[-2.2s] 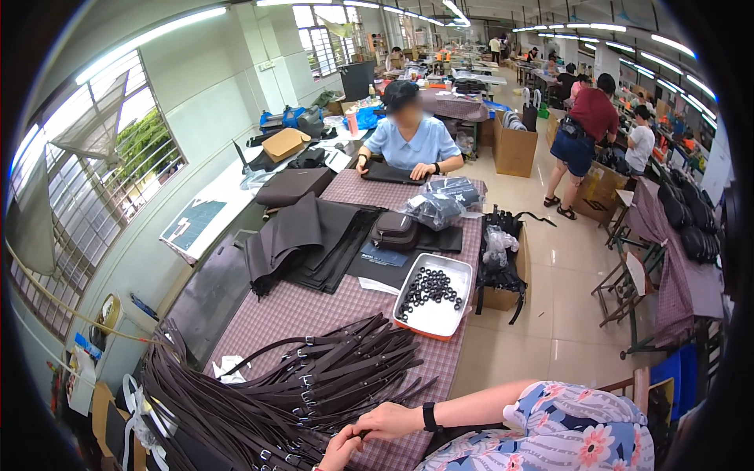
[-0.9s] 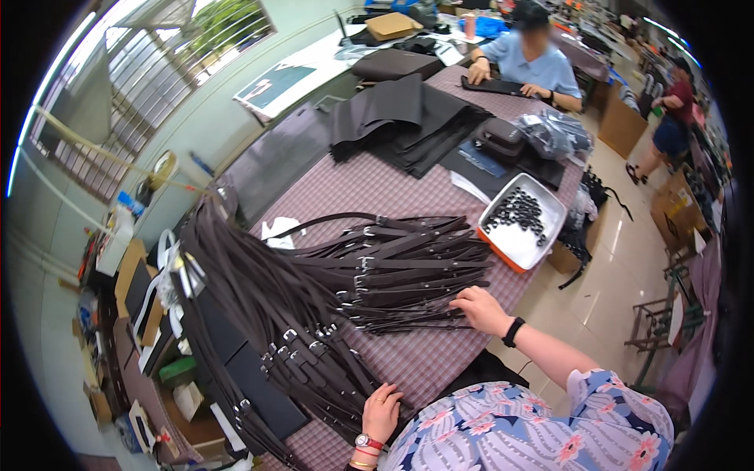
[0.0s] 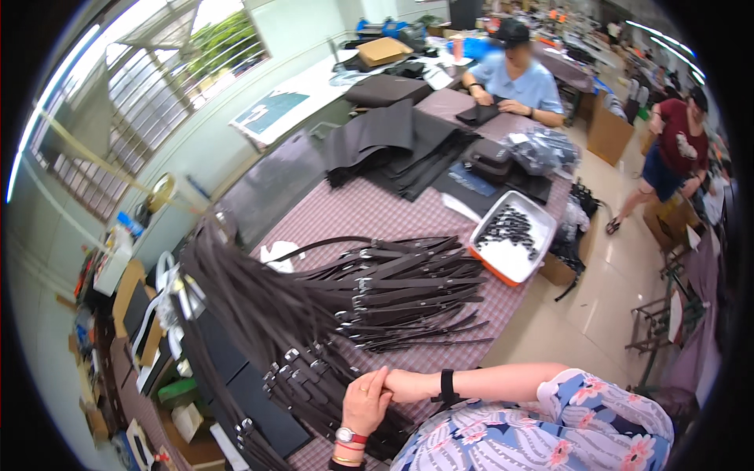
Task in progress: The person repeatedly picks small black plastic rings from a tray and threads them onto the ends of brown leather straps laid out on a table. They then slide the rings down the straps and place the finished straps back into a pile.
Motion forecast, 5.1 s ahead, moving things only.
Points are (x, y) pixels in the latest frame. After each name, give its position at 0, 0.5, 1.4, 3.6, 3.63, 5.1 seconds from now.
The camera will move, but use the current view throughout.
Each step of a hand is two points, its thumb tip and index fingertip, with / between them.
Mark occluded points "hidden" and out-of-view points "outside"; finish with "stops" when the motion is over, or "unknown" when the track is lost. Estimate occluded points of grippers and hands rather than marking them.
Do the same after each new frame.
left hand: (391, 393)/(384, 370) (430, 369)/(428, 363) (414, 348)/(418, 350) (403, 368)/(409, 364) (404, 367)/(409, 364) (414, 359)/(414, 358)
right hand: (378, 396)/(374, 394) (456, 329)/(456, 327) (465, 299)/(461, 293) (411, 371)/(405, 360) (411, 371)/(405, 360) (423, 363)/(423, 353)

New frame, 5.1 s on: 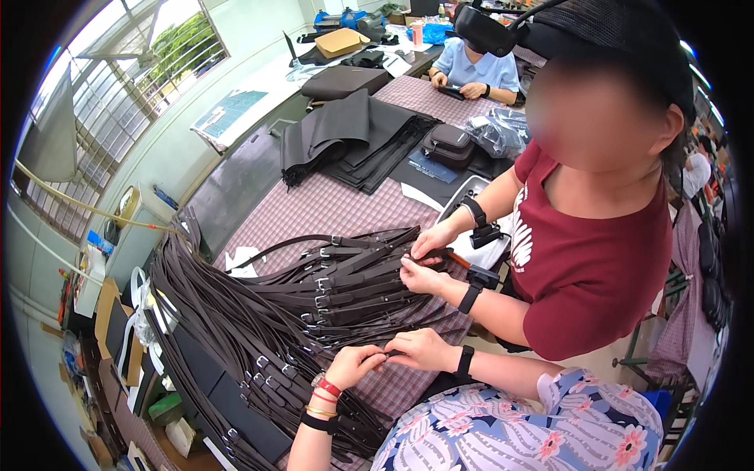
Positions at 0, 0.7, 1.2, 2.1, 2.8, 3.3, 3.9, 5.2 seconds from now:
brown leather strap with buckle: (304, 350) (323, 335) (323, 349) stops
left hand: (382, 357)/(383, 356) (405, 399)/(393, 371) (404, 400)/(392, 372) (407, 394)/(396, 366) (412, 401)/(407, 393) (409, 400)/(407, 396) (404, 403)/(401, 399) (409, 400)/(408, 397)
right hand: (392, 361)/(390, 350) (420, 327)/(417, 319) (414, 383)/(406, 371) (380, 287)/(380, 281) outside outside unknown

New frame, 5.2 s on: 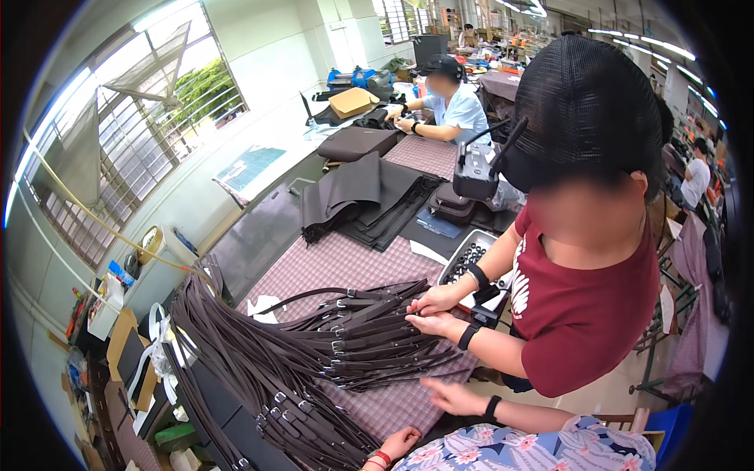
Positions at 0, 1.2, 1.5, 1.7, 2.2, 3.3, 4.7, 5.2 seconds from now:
brown leather strap with buckle: hidden hidden (338, 346) (336, 339) (336, 333) (337, 333) (337, 338) (335, 363)
left hand: (419, 437)/(418, 435) (418, 438)/(419, 437) (422, 390)/(427, 388) (405, 358)/(409, 354) (396, 353)/(399, 353) (397, 355)/(400, 357) (400, 355)/(410, 347) (403, 362)/(407, 360)
right hand: (434, 402)/(425, 380) (431, 361)/(427, 359) (424, 331)/(428, 325) (418, 345)/(421, 340) (413, 360)/(415, 345) (406, 362)/(409, 362) (410, 356)/(410, 367) (416, 355)/(418, 354)

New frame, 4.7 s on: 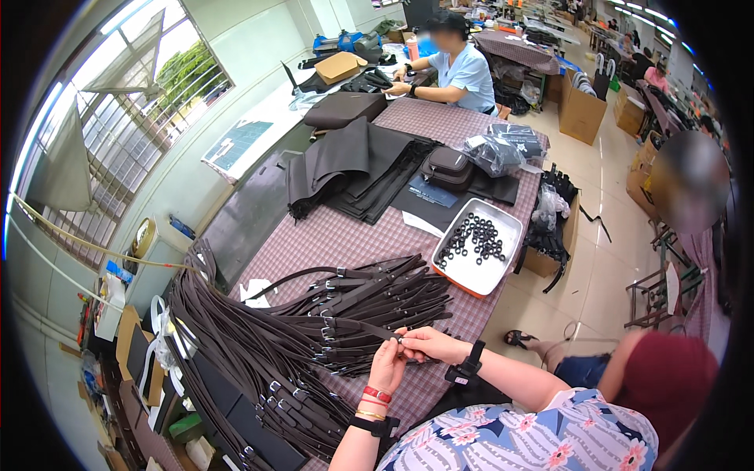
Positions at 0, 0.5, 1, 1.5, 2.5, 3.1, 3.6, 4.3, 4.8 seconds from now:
brown leather strap with buckle: (329, 321) (329, 347) hidden hidden hidden hidden hidden hidden hidden
brown leather strap with buckle: hidden hidden (314, 372) (345, 380) (333, 375) (330, 358) (331, 378) (334, 385) (338, 387)
small black plastic ring: hidden hidden hidden hidden hidden (456, 270) (396, 345) (409, 365) (407, 361)
left hand: (393, 340)/(403, 330) (397, 346)/(402, 342) (377, 456)/(375, 449) (402, 444)/(391, 432) (422, 373)/(413, 372) (407, 346)/(406, 349) (387, 365)/(388, 364) (407, 370)/(408, 371) (403, 362)/(403, 364)
right hand: (403, 342)/(403, 353) (410, 338)/(413, 337) (377, 416)/(383, 410) (389, 401)/(390, 398) (480, 284)/(472, 281) (457, 279)/(455, 270) (407, 352)/(396, 340) (418, 371)/(406, 359) (405, 373)/(407, 363)

